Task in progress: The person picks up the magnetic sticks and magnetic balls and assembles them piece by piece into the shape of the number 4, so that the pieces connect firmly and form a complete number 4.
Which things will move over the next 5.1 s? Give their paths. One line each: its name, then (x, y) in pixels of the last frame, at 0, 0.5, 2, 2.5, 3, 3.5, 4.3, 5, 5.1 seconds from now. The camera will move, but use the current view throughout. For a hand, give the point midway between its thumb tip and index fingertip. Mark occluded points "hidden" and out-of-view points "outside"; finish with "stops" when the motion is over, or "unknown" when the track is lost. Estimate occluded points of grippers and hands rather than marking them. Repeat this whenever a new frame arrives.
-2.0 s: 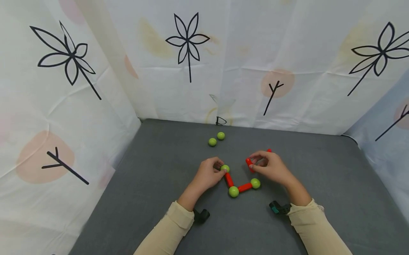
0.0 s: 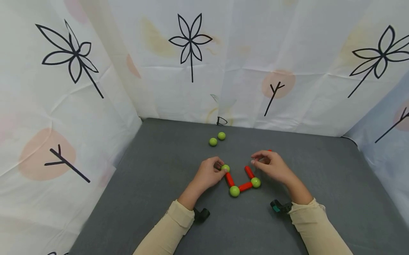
green magnetic ball: (222, 136) (222, 136) (220, 136) (221, 137) (230, 141) (237, 145) (246, 159) (249, 164) (248, 164)
right hand: (252, 161) (247, 153) (221, 134) (221, 136) (230, 141) (237, 146) (246, 161) (250, 165) (250, 165)

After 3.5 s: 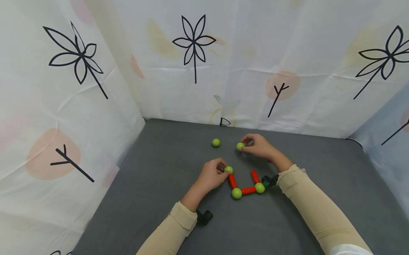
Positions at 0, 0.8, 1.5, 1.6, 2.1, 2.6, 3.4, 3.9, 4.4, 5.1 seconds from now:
green magnetic ball: (240, 147) (249, 160) (252, 165) (252, 165) stops
right hand: (240, 147) (249, 162) (253, 166) (253, 166) (251, 167) (251, 168) (251, 170) (251, 167) (261, 159) (277, 156)

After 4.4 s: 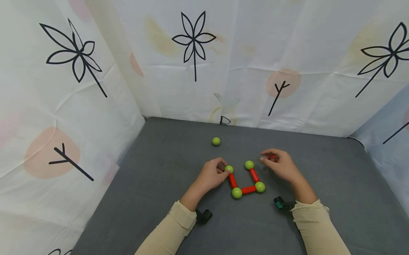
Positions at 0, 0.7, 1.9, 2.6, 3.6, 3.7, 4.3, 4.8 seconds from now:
red magnetic stick: (272, 157) (272, 155) (266, 155) (266, 169) (269, 200) (269, 202) (267, 205) (266, 205)
right hand: (262, 157) (277, 155) (266, 156) (267, 169) (268, 194) (268, 196) stops

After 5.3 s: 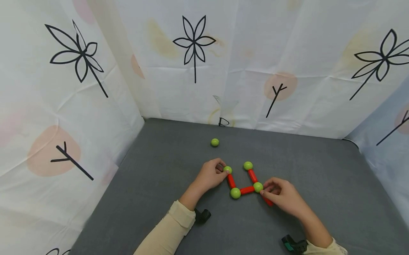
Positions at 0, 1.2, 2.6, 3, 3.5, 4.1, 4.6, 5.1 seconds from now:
red magnetic stick: (253, 176) (249, 172) (246, 167) stops
green magnetic ball: (248, 166) (242, 163) (238, 160) stops
right hand: (261, 192) (258, 182) (254, 162) (241, 152) (226, 142) (213, 142) (213, 141) (219, 141)

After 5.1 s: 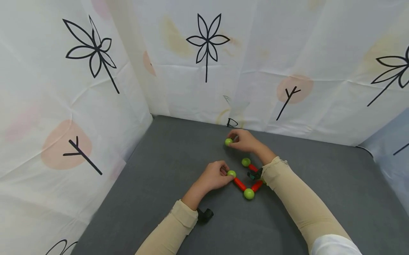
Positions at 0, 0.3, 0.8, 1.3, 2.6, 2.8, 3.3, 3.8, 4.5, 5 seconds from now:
green magnetic ball: (228, 142) (242, 142) (267, 154) (284, 172) (289, 191) (288, 194) (286, 196) stops
right hand: (227, 142) (241, 143) (266, 155) (284, 173) (287, 193) (286, 194) (285, 197) (283, 196) (260, 175) (257, 173)

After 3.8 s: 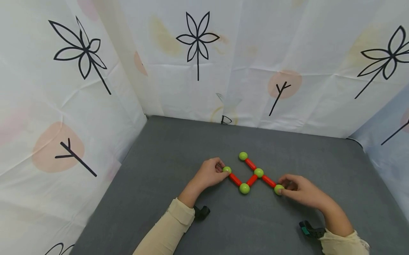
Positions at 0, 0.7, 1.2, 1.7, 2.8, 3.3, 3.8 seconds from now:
red magnetic stick: (269, 182) (269, 182) hidden hidden (270, 187) (260, 194) (256, 195)
green magnetic ball: (243, 156) (243, 156) (242, 156) (241, 158) (246, 158) (252, 160) (253, 161)
green magnetic ball: (279, 190) (279, 190) (279, 190) (279, 190) (278, 197) (263, 207) (257, 209)
left hand: (227, 172) (226, 172) (227, 172) (227, 171) (229, 168) (231, 161) (231, 163)
right hand: (276, 189) (254, 170) (251, 169) (250, 169) (259, 176) (258, 183) (256, 185)

